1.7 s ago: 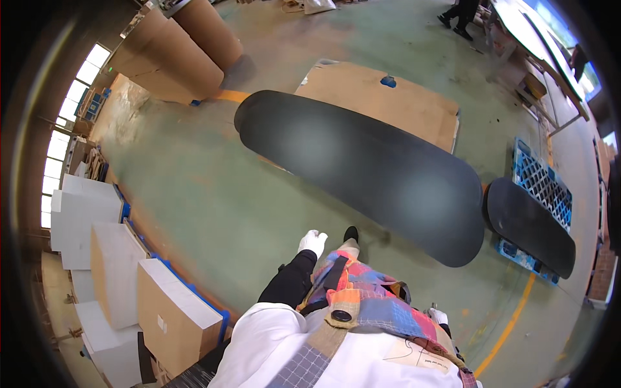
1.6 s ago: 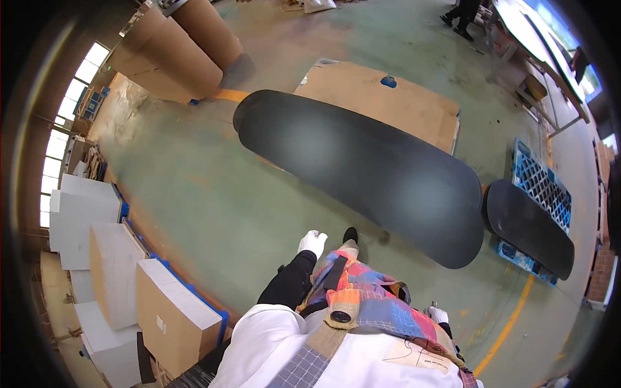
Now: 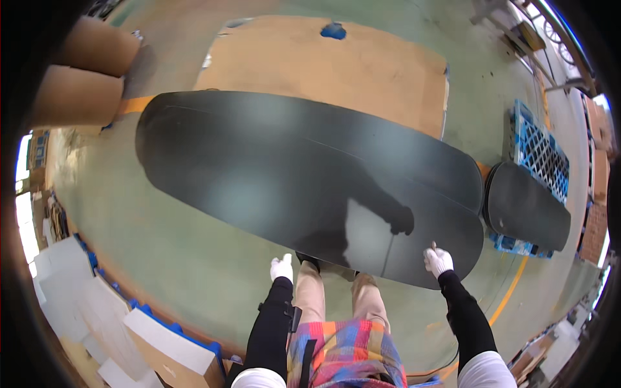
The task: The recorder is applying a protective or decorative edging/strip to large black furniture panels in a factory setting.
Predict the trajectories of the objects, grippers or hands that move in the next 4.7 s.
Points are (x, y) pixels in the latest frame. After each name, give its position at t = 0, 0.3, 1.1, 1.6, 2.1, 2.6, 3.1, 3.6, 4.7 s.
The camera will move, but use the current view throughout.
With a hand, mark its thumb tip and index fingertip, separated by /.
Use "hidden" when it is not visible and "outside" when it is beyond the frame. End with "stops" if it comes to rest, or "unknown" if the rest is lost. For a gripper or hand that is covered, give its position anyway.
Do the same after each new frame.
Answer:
long black rounded furniture panel: (296, 196) (296, 196) (319, 191) (320, 203) (332, 233) (350, 274) (437, 378) (386, 378) (430, 364)
small flat metal scraper blade: (433, 246) (430, 203) (393, 173) (398, 176) (451, 222) (499, 274) (483, 324) (440, 345) (462, 342)
left hand: (287, 256)/(279, 258) (293, 241)/(304, 247) (270, 244)/(278, 252) (256, 244)/(269, 237) (293, 289)/(302, 277) (290, 275)/(299, 267) unknown
right hand: (428, 252)/(427, 259) (424, 204)/(427, 206) (385, 170)/(387, 180) (389, 179)/(389, 183) (439, 238)/(437, 238) (478, 295)/(478, 298) (471, 328)/(483, 324) (426, 350)/(430, 349) (452, 345)/(455, 346)

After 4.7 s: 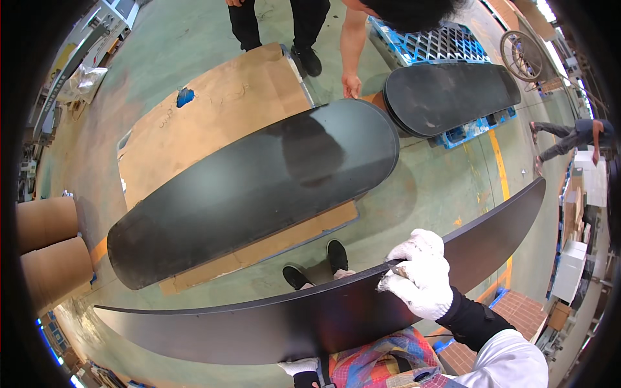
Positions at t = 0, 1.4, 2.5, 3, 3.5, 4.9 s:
long black rounded furniture panel: (320, 322) (325, 329) (259, 304) (250, 272) (245, 244) (238, 220)
small flat metal scraper blade: (399, 272) (407, 275) (335, 249) (240, 193) (234, 168) hidden
right hand: (388, 281)/(394, 280) (398, 292)/(407, 286) (329, 251)/(329, 245) (238, 208)/(243, 207) (230, 177)/(238, 187) (244, 197)/(249, 194)

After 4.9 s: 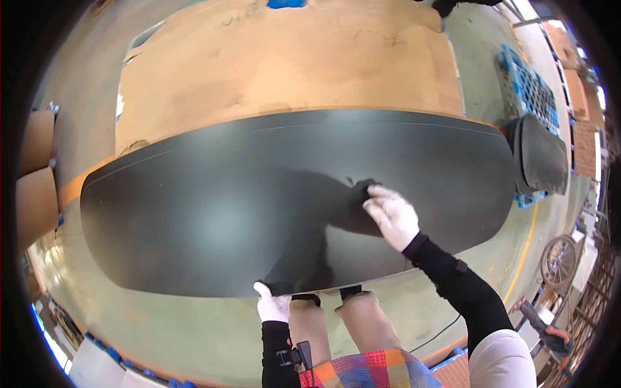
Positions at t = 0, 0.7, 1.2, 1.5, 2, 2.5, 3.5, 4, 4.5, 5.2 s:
long black rounded furniture panel: (296, 209) (299, 206) (269, 196) (254, 192) (253, 205) (299, 198) (342, 173) (342, 173) (337, 201) (351, 203)
small flat metal scraper blade: hidden hidden (410, 262) (413, 249) (409, 259) (386, 251) (461, 299) (465, 251) (470, 241) (476, 236)
left hand: (254, 282)/(271, 275) (264, 273)/(279, 280) (243, 287)/(242, 289) (180, 263)/(190, 268) (175, 272)/(184, 272) (151, 272)/(165, 269) (270, 257)/(250, 248) (455, 134)/(439, 109) (481, 127)/(465, 116) (495, 149)/(486, 137)
right hand: (369, 208)/(370, 202) (385, 136)/(384, 131) (411, 253)/(409, 261) (418, 243)/(419, 243) (415, 253)/(409, 253) (382, 251)/(381, 250) (457, 292)/(449, 293) (462, 243)/(464, 245) (477, 230)/(461, 231) (481, 221)/(468, 234)

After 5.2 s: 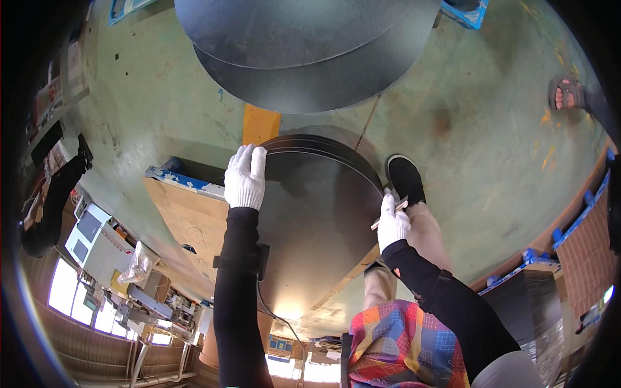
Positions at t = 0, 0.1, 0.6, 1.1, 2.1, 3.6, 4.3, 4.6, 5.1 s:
small flat metal scraper blade: (389, 213) (387, 217) (396, 226) (398, 223) (401, 221) (399, 217) (400, 214) (396, 218) (348, 185)
left hand: (262, 151)/(251, 146) (258, 153)/(248, 148) (245, 172)/(231, 167) (239, 184)/(226, 184) (236, 181)/(223, 182) (227, 191)/(221, 194) (226, 188)/(221, 191) (240, 172)/(226, 163) (326, 165)/(327, 142)
right hand: (376, 198)/(383, 212) (383, 196)/(379, 200) (381, 215)/(391, 211) (385, 218)/(388, 233) (386, 218)/(387, 229) (375, 229)/(387, 224) (376, 227)/(390, 224) (376, 227)/(394, 225) (349, 183)/(353, 158)

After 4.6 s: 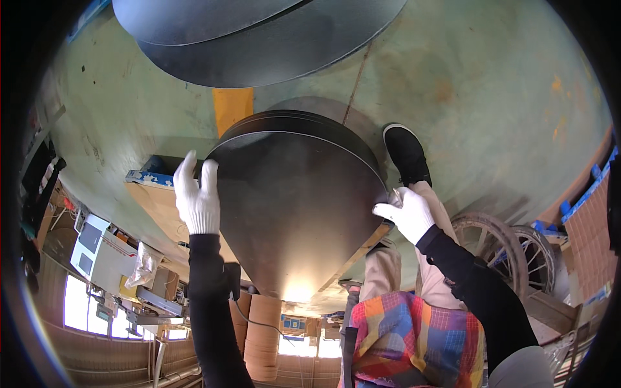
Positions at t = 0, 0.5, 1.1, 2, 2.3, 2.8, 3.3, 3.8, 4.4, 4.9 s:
long black rounded furniture panel: (296, 231) (307, 241) (307, 244) (304, 233) (289, 227) (270, 258) (305, 187) stops
small flat metal scraper blade: (396, 198) (333, 165) (329, 165) (389, 230) (384, 226) (438, 190) (537, 127) (366, 260) (323, 284) (269, 268)
left hand: (209, 164)/(193, 156) (302, 144)/(299, 116) (299, 147)/(295, 120) (200, 159)/(203, 160) (195, 163)/(196, 165) (225, 170)/(210, 170) (362, 269)/(361, 261) (375, 292)/(378, 287) (367, 292)/(371, 283) (323, 291)/(328, 282)
right hand: (374, 210)/(394, 206) (334, 163)/(337, 131) (332, 163)/(335, 131) (374, 223)/(377, 213) (369, 220)/(378, 211) (432, 178)/(423, 180) (521, 136)/(525, 124) (366, 260)/(372, 253) (331, 282)/(336, 279) (280, 266)/(280, 260)

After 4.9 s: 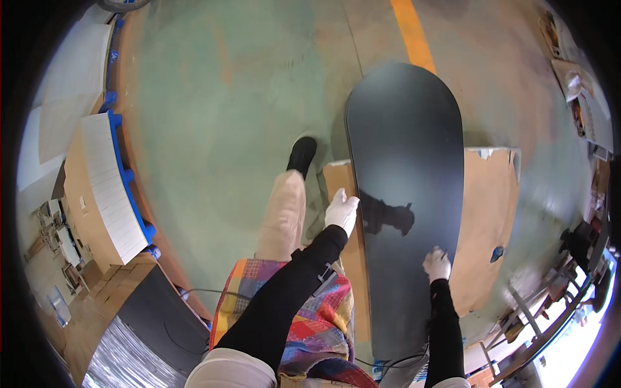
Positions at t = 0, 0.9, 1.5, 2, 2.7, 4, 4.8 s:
long black rounded furniture panel: (408, 209) (429, 234) (413, 240) (414, 289) stops
small flat metal scraper blade: (443, 255) (485, 131) (475, 137) hidden hidden (290, 341) hidden
left hand: (353, 196)/(341, 189) (368, 150)/(348, 150) (363, 157)/(345, 150) (376, 98)/(369, 84) (359, 103)/(347, 82) (339, 291)/(347, 270) (414, 325)/(422, 308)
right hand: (431, 252)/(429, 248) (474, 119)/(475, 134) (468, 121)/(469, 132) (445, 180)/(451, 182) (387, 217)/(380, 215) (295, 336)/(292, 333) (361, 358)/(353, 353)

